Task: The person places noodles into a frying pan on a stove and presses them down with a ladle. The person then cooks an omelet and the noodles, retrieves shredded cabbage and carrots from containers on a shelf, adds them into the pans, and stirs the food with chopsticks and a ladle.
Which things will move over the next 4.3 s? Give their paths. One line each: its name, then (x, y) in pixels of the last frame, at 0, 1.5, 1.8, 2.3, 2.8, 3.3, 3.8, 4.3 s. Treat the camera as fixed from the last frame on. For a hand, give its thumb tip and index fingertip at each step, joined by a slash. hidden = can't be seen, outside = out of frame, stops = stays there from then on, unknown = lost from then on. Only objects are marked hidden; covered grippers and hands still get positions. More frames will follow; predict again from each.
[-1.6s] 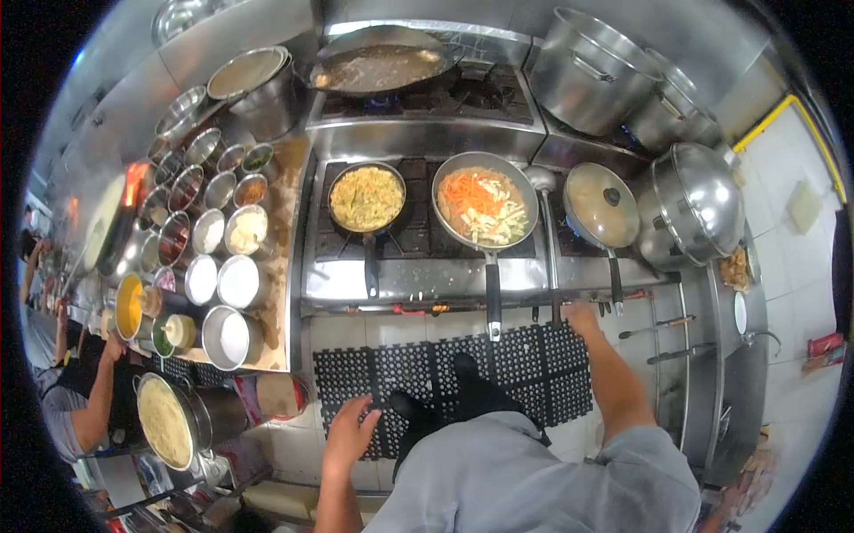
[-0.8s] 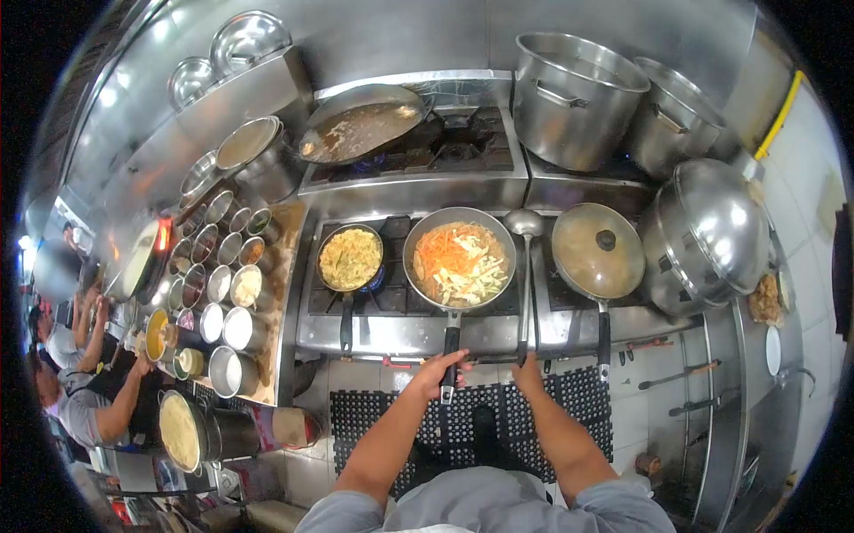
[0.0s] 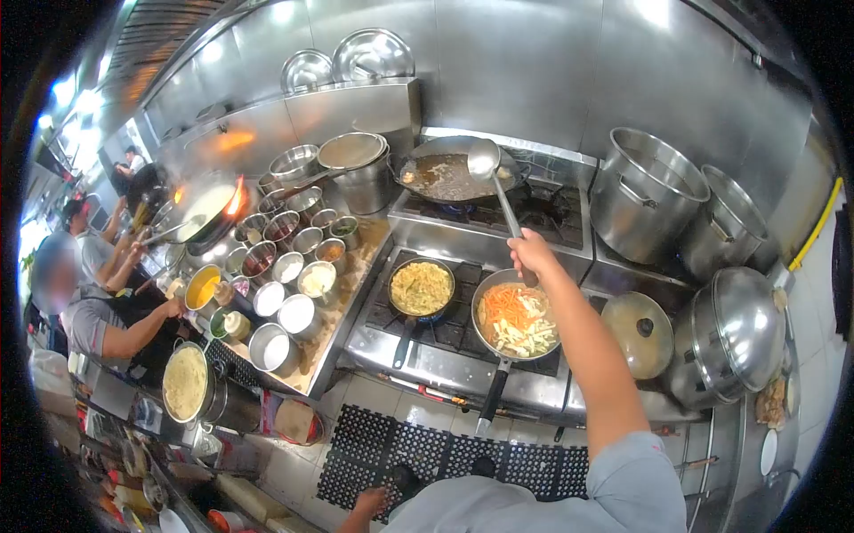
long steel ladle: (504, 203) (580, 349) (553, 372) (567, 368) (561, 346) (573, 336) (587, 352) (568, 375)
large gray frying pan with noodles and vegetables: (516, 316) (516, 316) (516, 316) (516, 316) (516, 316) (520, 316) (534, 299) (519, 323)
left hand: (383, 485)/(387, 492) (360, 478)/(364, 484) (365, 471)/(365, 476) (357, 488)/(359, 493) (417, 451)/(417, 456) (506, 393)/(505, 398) (511, 383)/(501, 393) (502, 398)/(493, 404)
right hand: (510, 236)/(513, 236) (615, 403)/(607, 398) (579, 415)/(571, 412) (585, 425)/(583, 417) (567, 403)/(568, 392) (618, 396)/(622, 377) (639, 397)/(639, 369) (627, 429)/(628, 405)

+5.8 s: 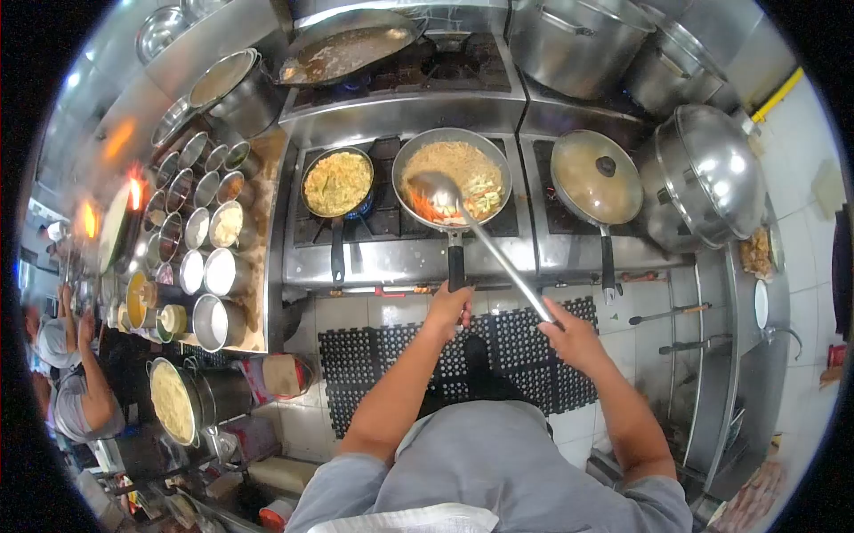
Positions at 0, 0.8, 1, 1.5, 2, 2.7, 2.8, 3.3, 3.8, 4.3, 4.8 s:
long steel ladle: (486, 243) (504, 217) (517, 206) (546, 195) (541, 202) stops
round mesh strainer with metal handle: (222, 79) (222, 79) (222, 79) (222, 79) (222, 79) (222, 79) (222, 79) (222, 79) (218, 77) (302, 19) (313, 45)
left hand: (471, 287)/(466, 288) (477, 293)/(470, 286) (472, 292)/(466, 288) (469, 291)/(463, 284) (483, 283)/(474, 282) (422, 329)/(437, 337) (401, 375)/(404, 373) (306, 439)/(313, 440) (292, 409)/(298, 411) (282, 398)/(287, 401) (279, 400)/(285, 403)
right hand: (546, 322)/(550, 296) (543, 300)/(552, 273) (553, 291)/(562, 263) (552, 263)/(562, 243) (543, 290)/(555, 267) (477, 357)/(474, 347) (436, 364)/(429, 354) (168, 179)/(174, 187) (188, 122)/(187, 125) (298, 77)/(305, 74) (307, 83)/(311, 86)

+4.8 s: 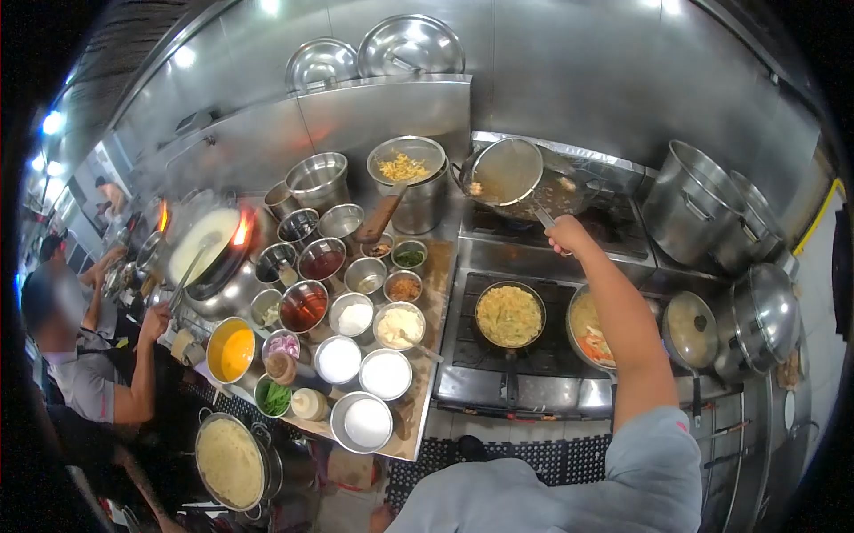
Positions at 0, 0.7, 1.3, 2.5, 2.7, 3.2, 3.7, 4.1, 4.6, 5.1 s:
round mesh strainer with metal handle: (508, 172) (518, 163) (546, 156) (330, 443) outside hidden outside (559, 150) (577, 158) (569, 157)
small golden fried food piece: (475, 189) (485, 174) (513, 157) outside hidden hidden hidden hidden hidden hidden
left hand: (388, 501)/(392, 504) (386, 501)/(391, 503) (386, 522)/(392, 523) outside outside outside outside outside (460, 519)/(465, 521) (450, 515)/(454, 517)
right hand: (547, 228)/(551, 233) (562, 239)/(561, 242) (575, 238)/(579, 243) (620, 510)/(591, 501) outside unknown

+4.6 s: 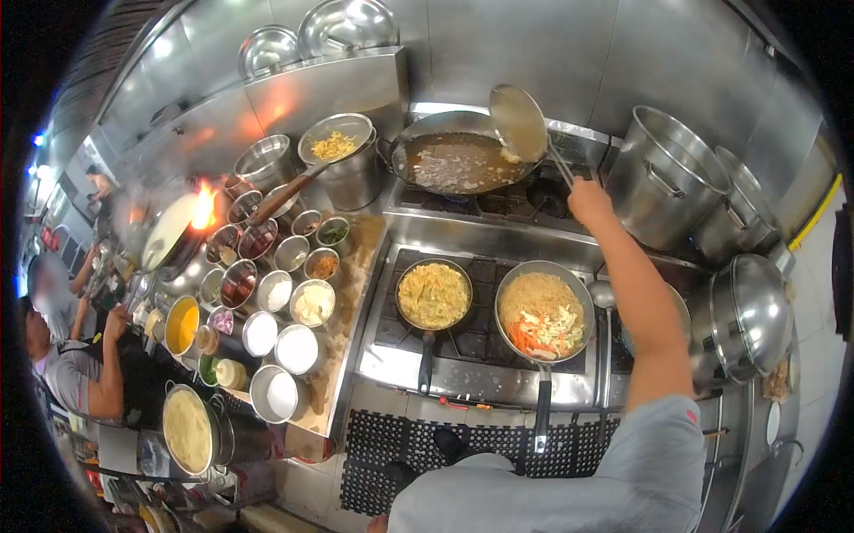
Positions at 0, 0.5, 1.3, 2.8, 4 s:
round mesh strainer with metal handle: (518, 124) (503, 122) (478, 143) (331, 138) (331, 138)
left hand: (382, 501)/(388, 503) (372, 495)/(378, 497) (372, 497)/(378, 499) (403, 523)/(406, 524) (475, 517)/(473, 515)
right hand: (577, 188)/(580, 187) (597, 172)/(597, 163) (579, 146)/(567, 139) (600, 441)/(605, 437) (671, 314)/(676, 310)

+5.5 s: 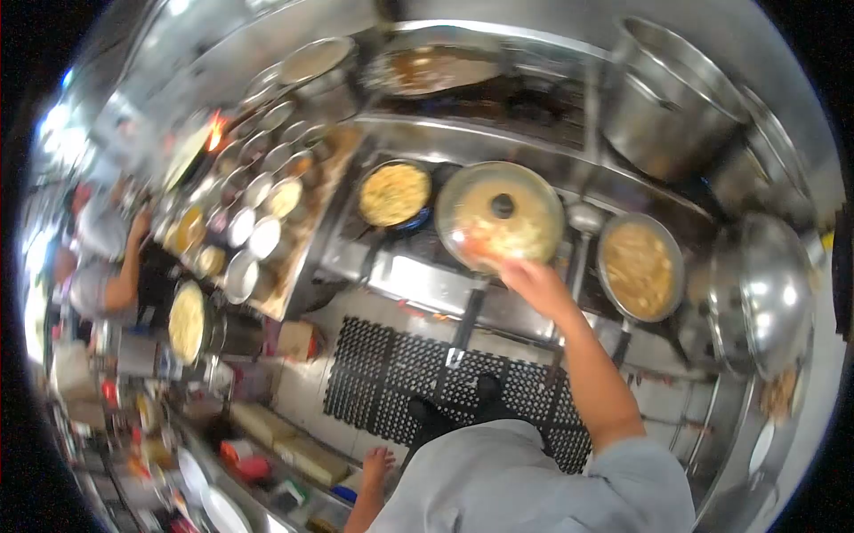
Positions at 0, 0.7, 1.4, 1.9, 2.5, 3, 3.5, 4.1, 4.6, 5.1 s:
long wooden chopstick: hidden outside (296, 498) (324, 448) (665, 300) (662, 268) (605, 325) (572, 401) (552, 386) (558, 382)
long wooden chopstick: hidden outside (297, 504) (319, 453) (430, 383) (469, 420) (455, 419) (395, 454) (405, 451) (399, 448)
left hand: (383, 446)/(387, 447) (310, 499)/(308, 499) (277, 532)/(282, 528) (307, 462)/(320, 473) (443, 434)/(454, 428) (461, 436)/(458, 431) (454, 431)/(457, 428) (412, 457)/(417, 458) (417, 450)/(422, 452) (410, 447)/(415, 449)
right hand: (502, 271)/(501, 261) (371, 454)/(366, 444) (298, 511)/(296, 502) (315, 471)/(300, 460) (671, 315)/(673, 307) (669, 264)/(669, 265) (605, 354)/(609, 344) (583, 373)/(582, 370) (574, 355)/(576, 356) (577, 356)/(576, 356)

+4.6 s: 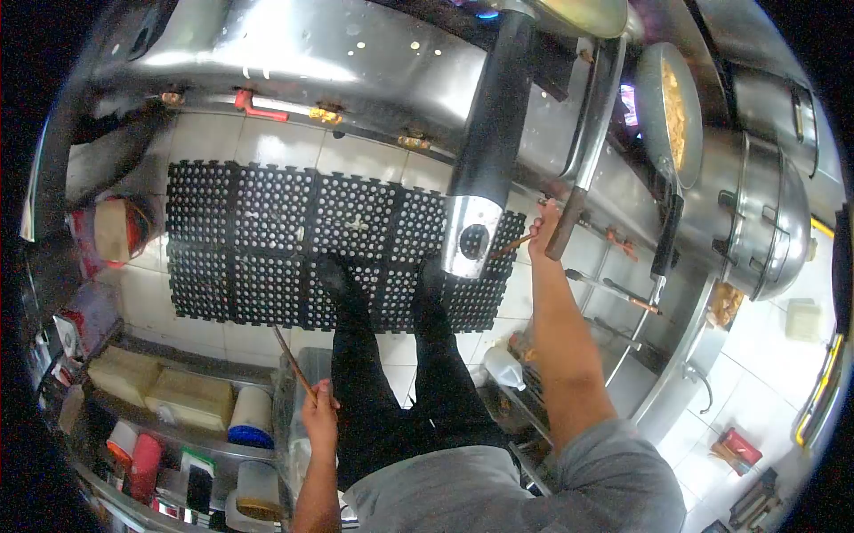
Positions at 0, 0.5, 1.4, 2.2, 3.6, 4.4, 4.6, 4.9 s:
long wooden chopstick: (518, 243) (527, 238) (680, 376) (757, 159) (755, 155) (755, 153) (746, 141) (745, 161)
long wooden chopstick: (298, 369) (287, 367) (151, 333) (608, 228) (645, 127) (688, 169) (688, 183) (654, 189)
left hand: (322, 382)/(330, 380) (310, 381)/(317, 378) (217, 437)/(196, 398) (665, 393)/(675, 345) (750, 299)/(742, 232) (752, 312)/(748, 246) (747, 321)/(744, 259) (727, 317)/(734, 253)
right hand: (552, 198)/(550, 200) (558, 201)/(549, 200) (708, 350)/(704, 354) (749, 150)/(743, 148) (749, 153)/(744, 155) (742, 147)/(740, 151) (743, 142)/(741, 146) (744, 171)/(741, 167)

